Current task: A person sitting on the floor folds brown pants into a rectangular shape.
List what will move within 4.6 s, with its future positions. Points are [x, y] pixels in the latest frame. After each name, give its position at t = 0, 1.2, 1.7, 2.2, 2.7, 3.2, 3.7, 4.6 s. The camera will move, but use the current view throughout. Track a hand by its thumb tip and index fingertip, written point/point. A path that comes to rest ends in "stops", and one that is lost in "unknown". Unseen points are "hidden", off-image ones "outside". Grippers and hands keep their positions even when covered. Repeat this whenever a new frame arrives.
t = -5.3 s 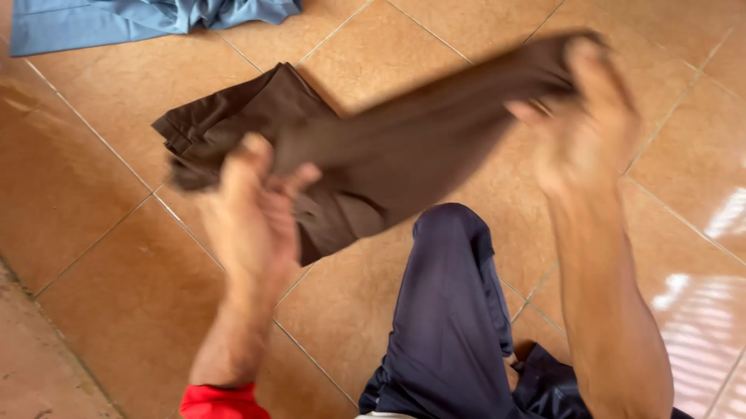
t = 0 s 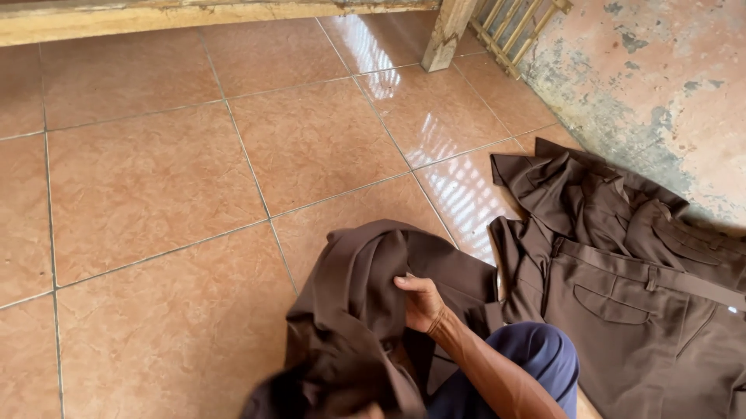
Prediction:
brown pants: [373, 314] [369, 300] [365, 284] [365, 289] [358, 284] [334, 288] [337, 278] [319, 278]
left hand: [361, 400]/[371, 380] [269, 326]/[302, 337] [288, 320]/[297, 326] [302, 402]/[279, 374] [291, 398]/[284, 337] [255, 345]/[243, 365] [302, 345]/[289, 319] [62, 327]/[94, 305]
right hand: [392, 284]/[377, 268] [397, 295]/[385, 271] [397, 286]/[388, 264] [420, 246]/[418, 240] [412, 267]/[405, 258] [397, 290]/[384, 289] [329, 342]/[317, 326] [300, 303]/[310, 254]

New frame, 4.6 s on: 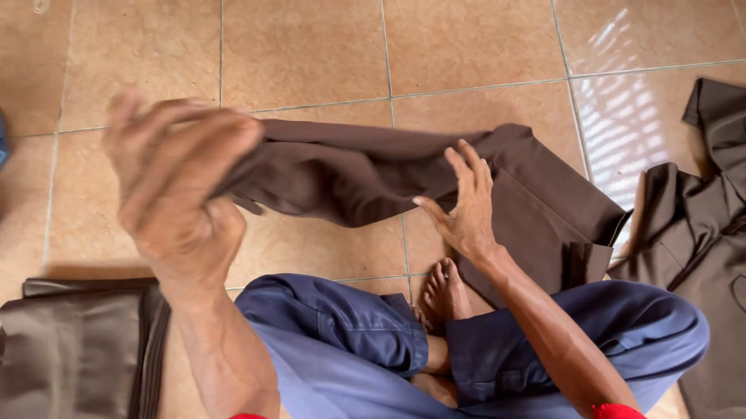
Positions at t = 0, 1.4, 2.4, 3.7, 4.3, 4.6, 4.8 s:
brown pants: [449, 180] [393, 138] [432, 133] [405, 173] [378, 153] stops
left hand: [233, 145]/[258, 131] [164, 125]/[134, 104] [162, 107]/[145, 84] [409, 224]/[417, 201] [307, 185]/[309, 160] [270, 185]/[268, 156] [259, 174]/[261, 147]
right hand: [415, 201]/[442, 155] [504, 95]/[502, 82] [623, 110]/[610, 107] [428, 224]/[417, 222] [475, 210]/[478, 202] [544, 165]/[528, 142] [566, 165]/[545, 148]

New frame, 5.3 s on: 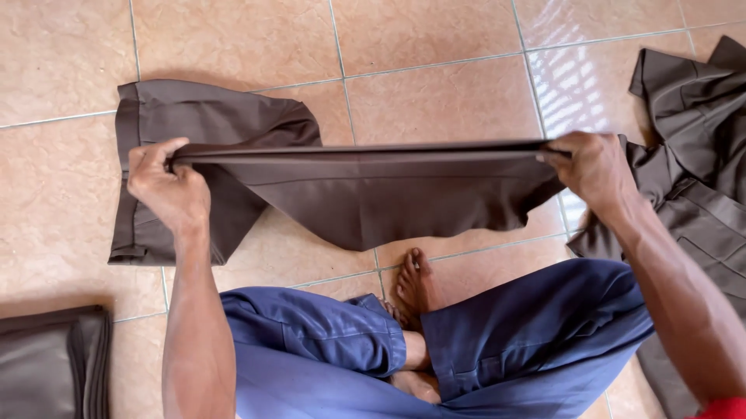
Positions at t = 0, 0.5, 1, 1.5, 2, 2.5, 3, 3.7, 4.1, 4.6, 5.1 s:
brown pants: [344, 186] [337, 143] [325, 182] [336, 180] [337, 180] [341, 182] [342, 180] [334, 183] [333, 184] [341, 183] [355, 189]
left hand: [175, 178]/[186, 140] [188, 213]/[201, 202] [226, 256]/[224, 251] [327, 246]/[320, 222] [328, 239]/[320, 235] [320, 241]/[317, 228] [317, 241]/[314, 230] [314, 248]/[313, 241] [317, 253]/[316, 245] [325, 258]/[328, 240] [343, 250]/[340, 245]
right hand: [548, 157]/[547, 149] [534, 160]/[526, 159] [511, 206]/[501, 200] [511, 183]/[524, 175] [501, 188]/[506, 183] [500, 181]/[501, 183] [498, 174]/[503, 178] [507, 188]/[511, 184] [510, 191]/[514, 187] [507, 168]/[515, 171] [540, 172]/[554, 172]

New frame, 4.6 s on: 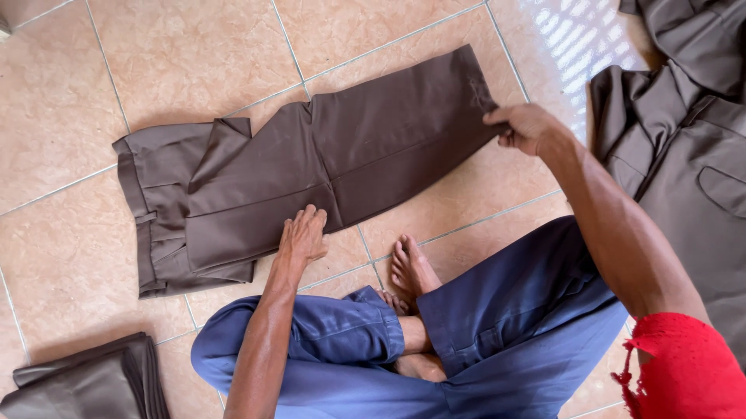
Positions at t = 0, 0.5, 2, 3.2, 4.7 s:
brown pants: [312, 169] [326, 172] [339, 157] [334, 162] [329, 163]
left hand: [318, 243]/[319, 225] [333, 233]/[330, 228] [345, 105]/[328, 78] [472, 135]/[465, 102] [395, 173]/[382, 153]
right hand: [482, 117]/[493, 119] [523, 114]/[537, 110] [545, 133]/[546, 135] [540, 131]/[548, 132] [535, 99]/[532, 104]

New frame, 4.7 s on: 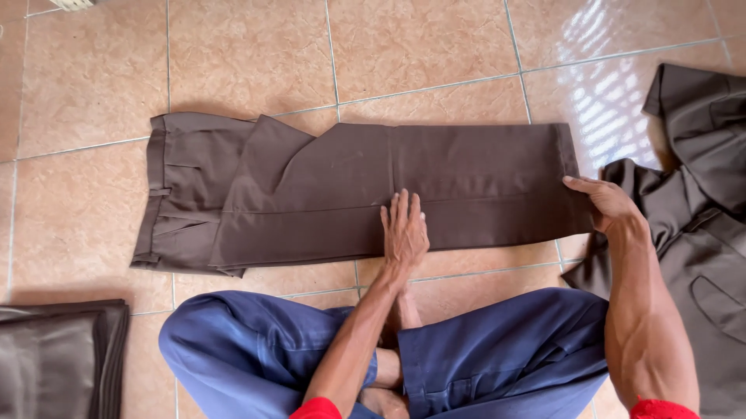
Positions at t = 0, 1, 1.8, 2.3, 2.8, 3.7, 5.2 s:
brown pants: [361, 194] [365, 175] [298, 162] [281, 164] [300, 186] [309, 188] [343, 173]
left hand: [422, 218]/[415, 197] [436, 145]/[435, 117] [426, 141]/[426, 124] [364, 181]/[369, 154] [318, 211]/[305, 220] [313, 249]/[311, 240] [343, 203]/[329, 186]
right hand: [572, 180]/[568, 184] [703, 147]/[679, 134] [356, 128]/[352, 106] [344, 125]/[339, 105] [355, 194]/[363, 176] [470, 224]/[479, 221] [477, 204]/[504, 187]

